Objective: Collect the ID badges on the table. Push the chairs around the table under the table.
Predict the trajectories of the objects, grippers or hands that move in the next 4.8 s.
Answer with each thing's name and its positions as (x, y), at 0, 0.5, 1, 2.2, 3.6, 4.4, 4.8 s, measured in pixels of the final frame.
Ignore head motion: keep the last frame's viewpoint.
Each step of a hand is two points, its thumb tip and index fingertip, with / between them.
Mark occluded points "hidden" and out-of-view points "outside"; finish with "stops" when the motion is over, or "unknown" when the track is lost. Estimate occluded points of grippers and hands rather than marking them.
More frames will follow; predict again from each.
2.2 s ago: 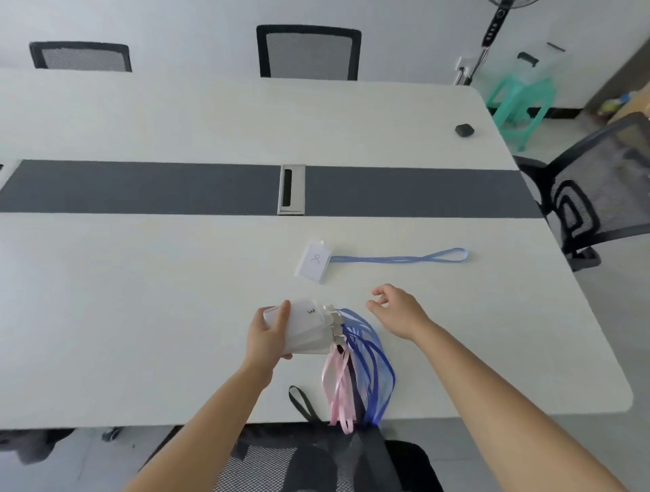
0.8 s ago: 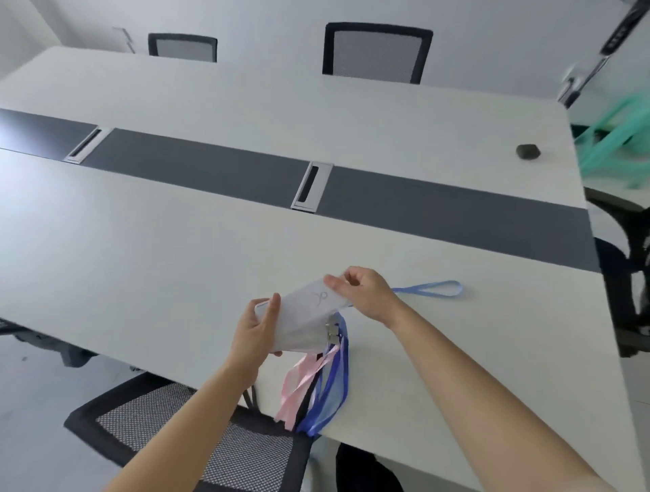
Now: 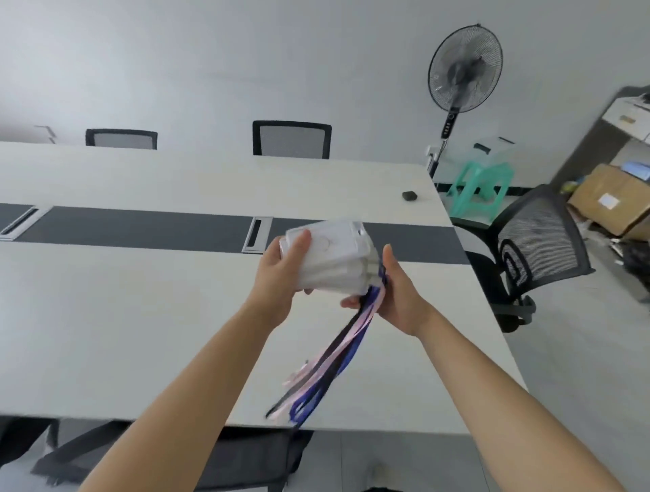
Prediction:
bunch of ID badges with lanyards: (337, 266) (390, 278) (398, 333) (424, 343) stops
black mesh office chair: (203, 459) (203, 459) (203, 459) (201, 458) outside outside outside
left hand: (309, 234)/(310, 243) (365, 257)/(357, 266) (365, 329)/(353, 344) (194, 463)/(179, 462) outside outside outside
right hand: (377, 244)/(338, 264) (443, 287)/(441, 290) (438, 343)/(438, 342) (296, 410)/(288, 402) outside outside outside

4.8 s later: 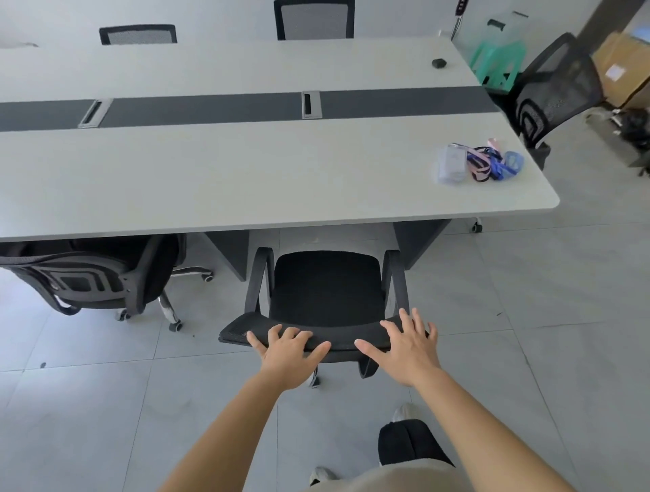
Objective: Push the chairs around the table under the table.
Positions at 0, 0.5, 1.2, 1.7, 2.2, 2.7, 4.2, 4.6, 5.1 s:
black mesh office chair: (325, 302) (319, 267) (313, 252) (255, 263) stops
black mesh office chair: (91, 274) (91, 274) (91, 274) (91, 274) (91, 274) (91, 274) (30, 324) (4, 362) (20, 337)
left hand: (326, 340)/(311, 334) (322, 260)/(309, 265) (317, 219)/(303, 228) (149, 217)/(141, 214) outside outside outside outside outside
right hand: (360, 339)/(383, 319) (353, 257)/(369, 259) (347, 219)/(363, 228) (236, 195)/(251, 186) (14, 225)/(38, 212) outside/(14, 234) outside outside outside

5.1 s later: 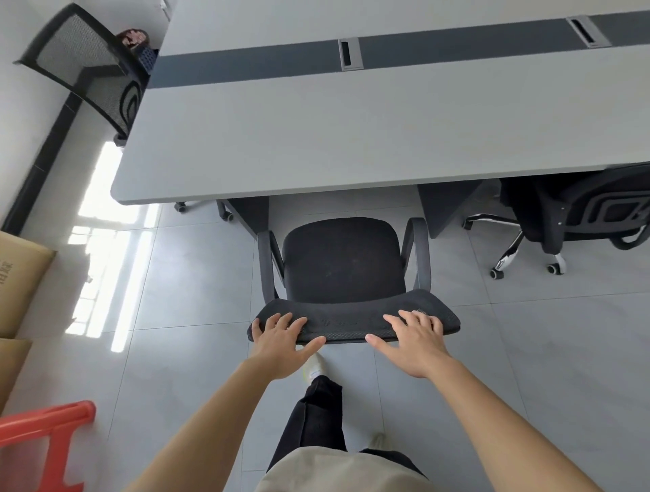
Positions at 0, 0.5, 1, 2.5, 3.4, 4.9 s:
black mesh office chair: (347, 284) (352, 241) (352, 220) hidden hidden (400, 244)
black mesh office chair: (89, 73) (89, 73) (89, 73) (89, 73) (89, 73) (116, 78)
left hand: (321, 335)/(305, 316) (321, 248)/(309, 237) (335, 202)/(309, 203) outside outside (69, 21)/(68, 30)
right hand: (370, 334)/(386, 314) (366, 244)/(386, 232) (372, 198)/(384, 195) (17, 76)/(22, 41) outside (45, 34)/(62, 64)

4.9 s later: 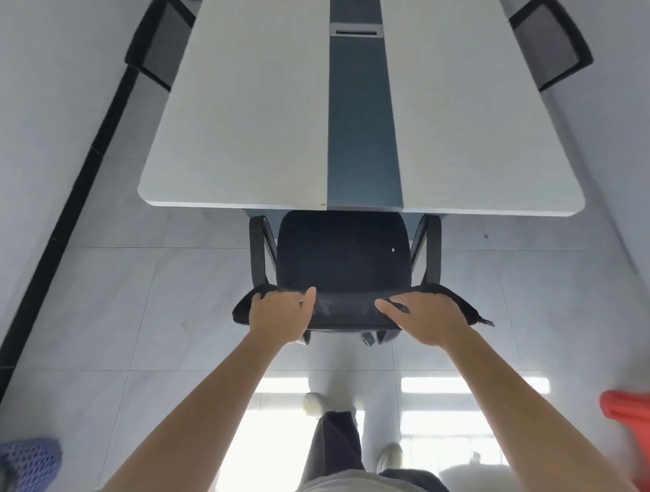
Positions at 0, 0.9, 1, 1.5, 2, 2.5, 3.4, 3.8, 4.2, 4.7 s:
black mesh office chair: (345, 279) (366, 414) (364, 422) (356, 434) (362, 378) (392, 300) (340, 276) stops
left hand: (311, 288)/(298, 316) outside outside outside (315, 438)/(300, 461) (350, 321)/(338, 340) (306, 269)/(293, 263) outside outside outside
right hand: (380, 299)/(392, 308) outside/(420, 482) outside outside (403, 469)/(417, 435) (436, 334)/(441, 324) (381, 269)/(405, 233) (123, 173)/(157, 122) (20, 116)/(53, 78) (24, 24)/(54, 3)

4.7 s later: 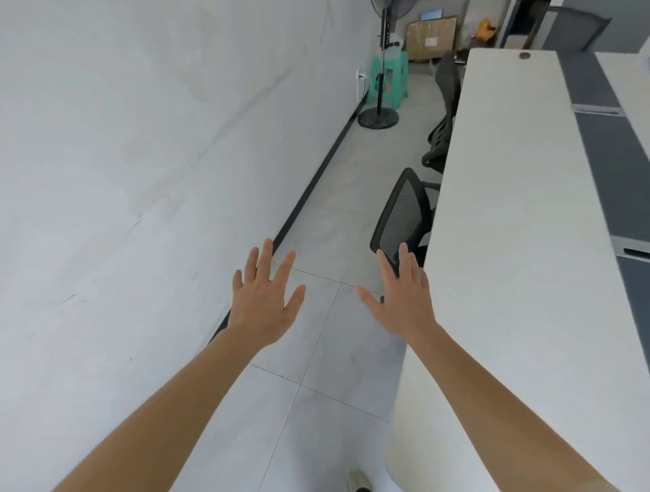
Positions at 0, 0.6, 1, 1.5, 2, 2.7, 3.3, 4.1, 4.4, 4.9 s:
black mesh office chair: (404, 225) (404, 225) (404, 225) (404, 225) (405, 215) (378, 201) (343, 192) (365, 189) (385, 198) (406, 212)
left hand: (301, 284)/(289, 253) (300, 169)/(302, 149) (342, 154)/(352, 132) (397, 154)/(413, 145) (396, 180)/(403, 188) (355, 169)/(364, 174) (308, 167)/(321, 176) (339, 162)/(353, 166) (363, 169)/(377, 172) (396, 182)/(408, 185)
right hand: (361, 285)/(384, 253) (345, 192)/(373, 179) (366, 190)/(396, 189) (402, 191)/(424, 210) (383, 205)/(386, 228) (333, 193)/(343, 208) (301, 189)/(309, 209) (324, 182)/(330, 203) (346, 190)/(353, 209) (385, 205)/(395, 225)

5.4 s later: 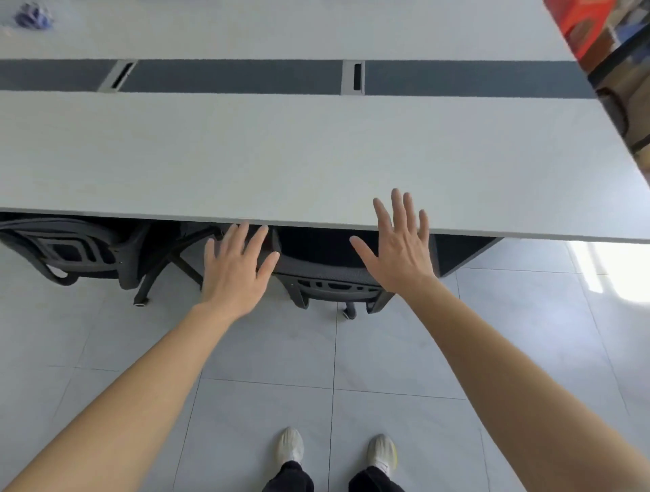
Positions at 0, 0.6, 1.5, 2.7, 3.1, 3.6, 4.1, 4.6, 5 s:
black mesh office chair: (86, 250) (86, 250) (86, 250) (87, 256) (82, 269) (86, 296) (75, 324) (58, 315) (63, 274)
left hand: (272, 251)/(261, 228) outside outside outside outside outside outside outside outside
right hand: (357, 235)/(381, 199) outside outside outside outside outside outside outside outside

